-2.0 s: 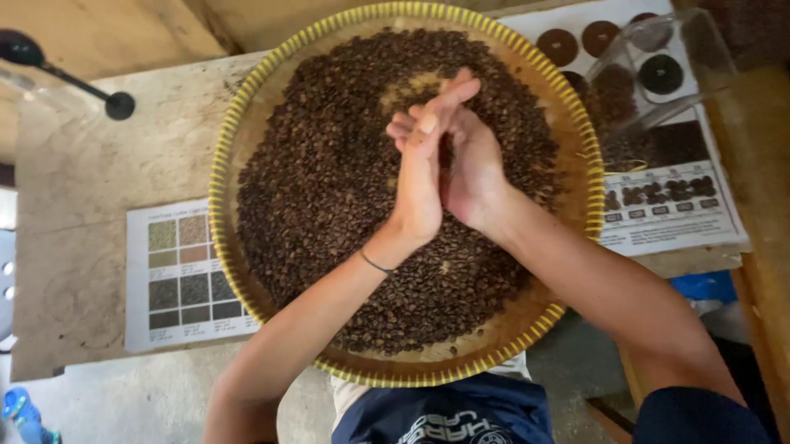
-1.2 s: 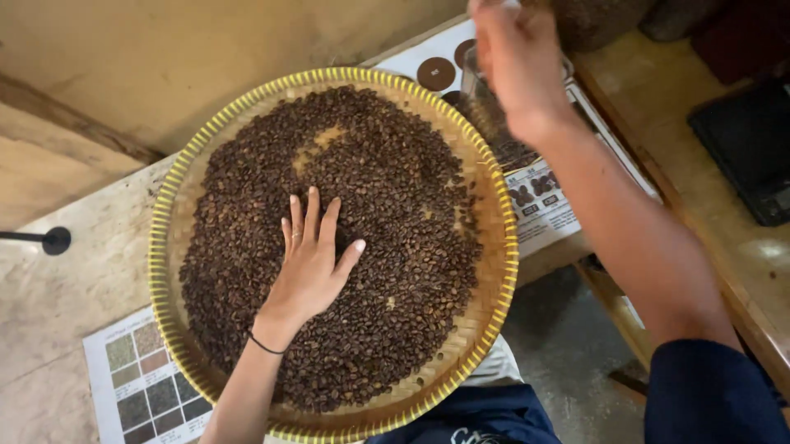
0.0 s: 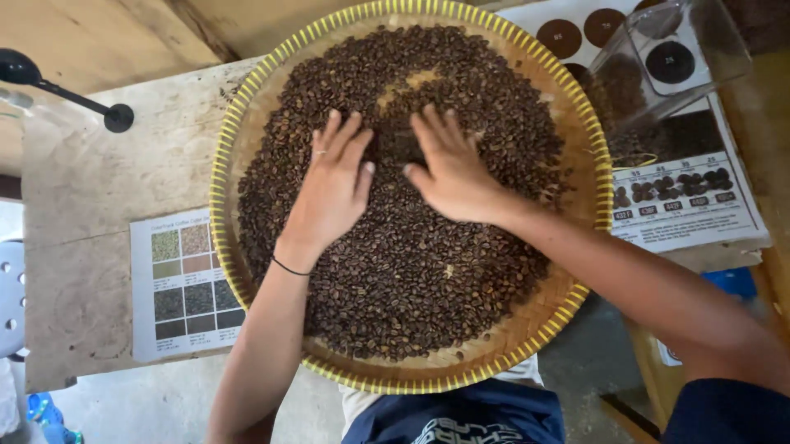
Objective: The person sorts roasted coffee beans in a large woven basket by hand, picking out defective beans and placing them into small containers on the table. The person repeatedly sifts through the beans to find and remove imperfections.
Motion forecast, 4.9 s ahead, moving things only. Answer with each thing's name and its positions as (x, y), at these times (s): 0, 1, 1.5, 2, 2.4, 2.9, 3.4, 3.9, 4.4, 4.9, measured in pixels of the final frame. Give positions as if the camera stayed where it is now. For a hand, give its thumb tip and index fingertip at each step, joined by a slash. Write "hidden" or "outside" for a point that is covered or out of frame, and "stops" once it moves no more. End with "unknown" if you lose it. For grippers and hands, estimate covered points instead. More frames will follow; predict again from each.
left hand: (371, 169)/(372, 132) (335, 155)/(337, 126) (330, 158)/(338, 118) (342, 151)/(349, 124) (345, 149)/(354, 131) (346, 146)/(353, 124) (381, 110)/(397, 98) (409, 126)/(412, 113) (410, 124)/(415, 114) (418, 125)/(409, 119)
right hand: (409, 169)/(416, 120) (405, 235)/(383, 246) (457, 97)/(440, 82) (376, 203)/(365, 195) (389, 228)/(390, 231) (456, 116)/(448, 104) (454, 134)/(450, 126) (453, 102)/(443, 100) (443, 113)/(435, 101) (447, 114)/(444, 110)

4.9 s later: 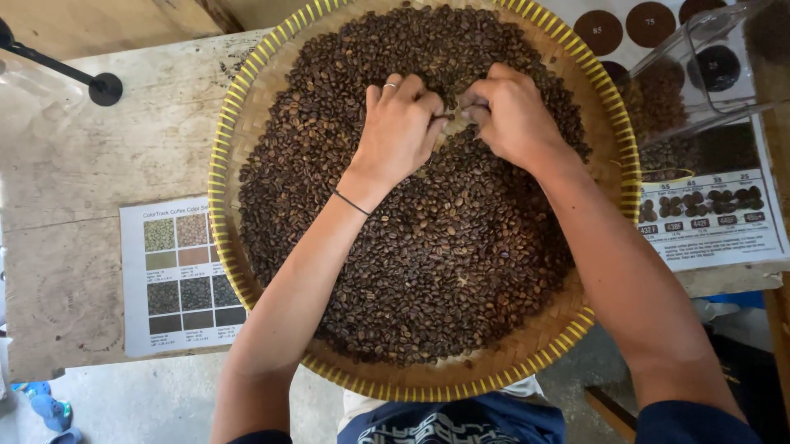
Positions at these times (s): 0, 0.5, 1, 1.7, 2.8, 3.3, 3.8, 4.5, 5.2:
handful of defective coffee beans: hidden hidden hidden (381, 128) hidden (387, 132) (376, 128) (362, 121) hidden
left hand: (442, 122)/(433, 115) (422, 117)/(421, 109) (409, 96)/(429, 96) (379, 90)/(398, 108) (347, 75)/(365, 105) (382, 83)/(416, 108) (337, 70)/(357, 101) (354, 76)/(382, 98) (367, 163)/(378, 160)
right hand: (473, 110)/(470, 106) (477, 111)/(472, 107) (463, 105)/(459, 106) (444, 93)/(434, 85) (439, 109)/(439, 95) (420, 106)/(404, 88) (402, 77)/(402, 70) (382, 96)/(365, 82) (393, 172)/(381, 160)

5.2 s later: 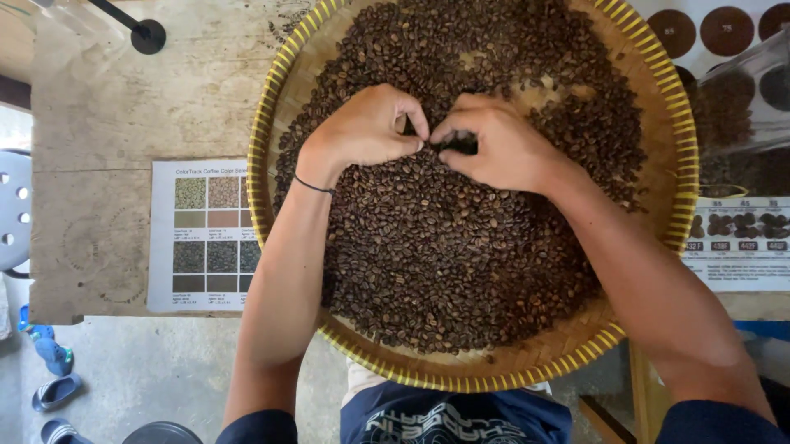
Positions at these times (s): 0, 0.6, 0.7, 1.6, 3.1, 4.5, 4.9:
left hand: (417, 144)/(429, 142) (412, 126)/(423, 132) (418, 141)/(424, 144) (408, 150)/(416, 147) (422, 107)/(414, 123) (411, 105)/(425, 115) (390, 135)/(398, 135)
right hand: (444, 156)/(432, 142) (461, 135)/(452, 133) (460, 152)/(447, 152) (446, 169)/(441, 162) (479, 157)/(473, 159) (450, 157)/(452, 152) (488, 113)/(483, 127)

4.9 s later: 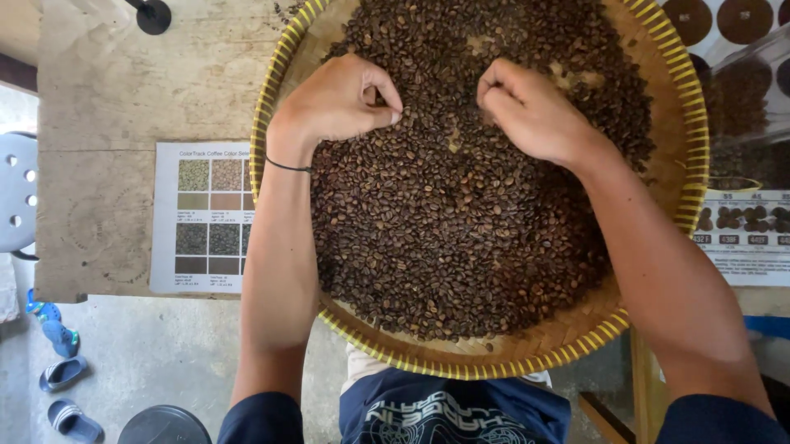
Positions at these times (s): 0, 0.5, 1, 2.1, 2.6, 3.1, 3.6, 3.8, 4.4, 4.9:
handful of defective coffee beans: hidden hidden (370, 54) (442, 67) (513, 121) hidden hidden hidden hidden hidden
left hand: (392, 118)/(401, 118) (394, 100)/(395, 115) (380, 22)/(385, 27) (388, 11)/(464, 11) (526, 77)/(553, 13) (515, 165)/(504, 104) (450, 151)/(400, 98) (457, 141)/(408, 94) (512, 176)/(502, 132) (426, 150)/(386, 93)
right hand: (492, 96)/(486, 110) (477, 106)/(470, 111) (417, 113)/(408, 112) (494, 26)/(474, 43) (512, 86)/(500, 91) outside (762, 39)/(737, 24) (599, 73)/(568, 85) (461, 74)/(436, 53) (453, 141)/(431, 99)

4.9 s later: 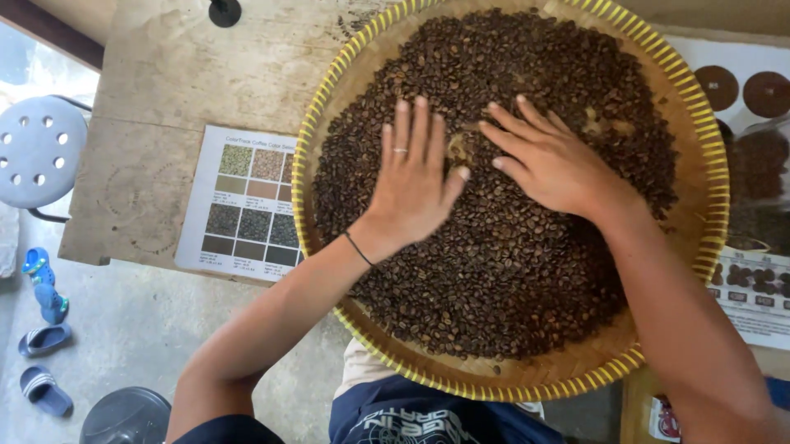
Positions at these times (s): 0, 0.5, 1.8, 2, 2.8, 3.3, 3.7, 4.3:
left hand: (471, 166)/(440, 110) (448, 149)/(448, 178) (410, 80)/(410, 80) (403, 94)/(417, 92) (386, 104)/(394, 99) (384, 82)/(389, 100) (350, 84)/(350, 83) (371, 80)/(380, 89)
right hand: (496, 162)/(479, 121) (453, 93)/(444, 86) (458, 89)/(463, 90) (434, 95)/(437, 94) (424, 107)/(428, 102) (442, 78)/(434, 75) (406, 85)/(399, 79) (421, 55)/(434, 61)

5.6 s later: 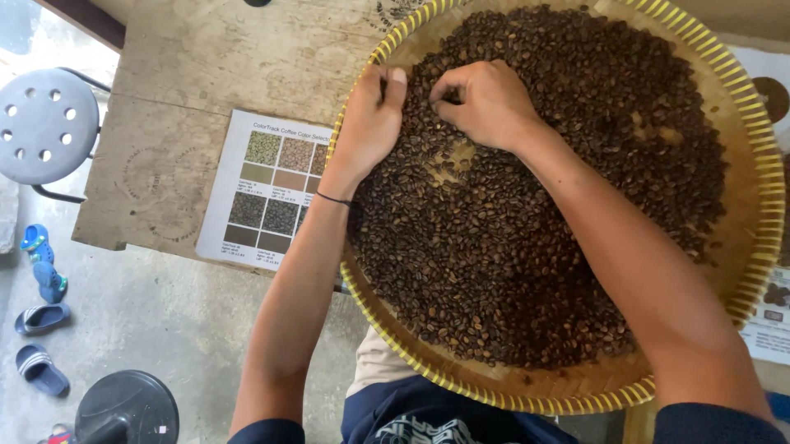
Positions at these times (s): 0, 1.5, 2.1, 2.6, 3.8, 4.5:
left hand: (398, 69)/(401, 87) (437, 112)/(446, 107) (450, 118)/(451, 121) (451, 115)/(459, 112) (459, 117)/(455, 112) (422, 69)/(415, 94)
right hand: (436, 104)/(431, 106) (532, 76)/(527, 78) (472, 117)/(468, 116) (499, 83)/(502, 90) (527, 65)/(525, 71) (466, 117)/(465, 119)

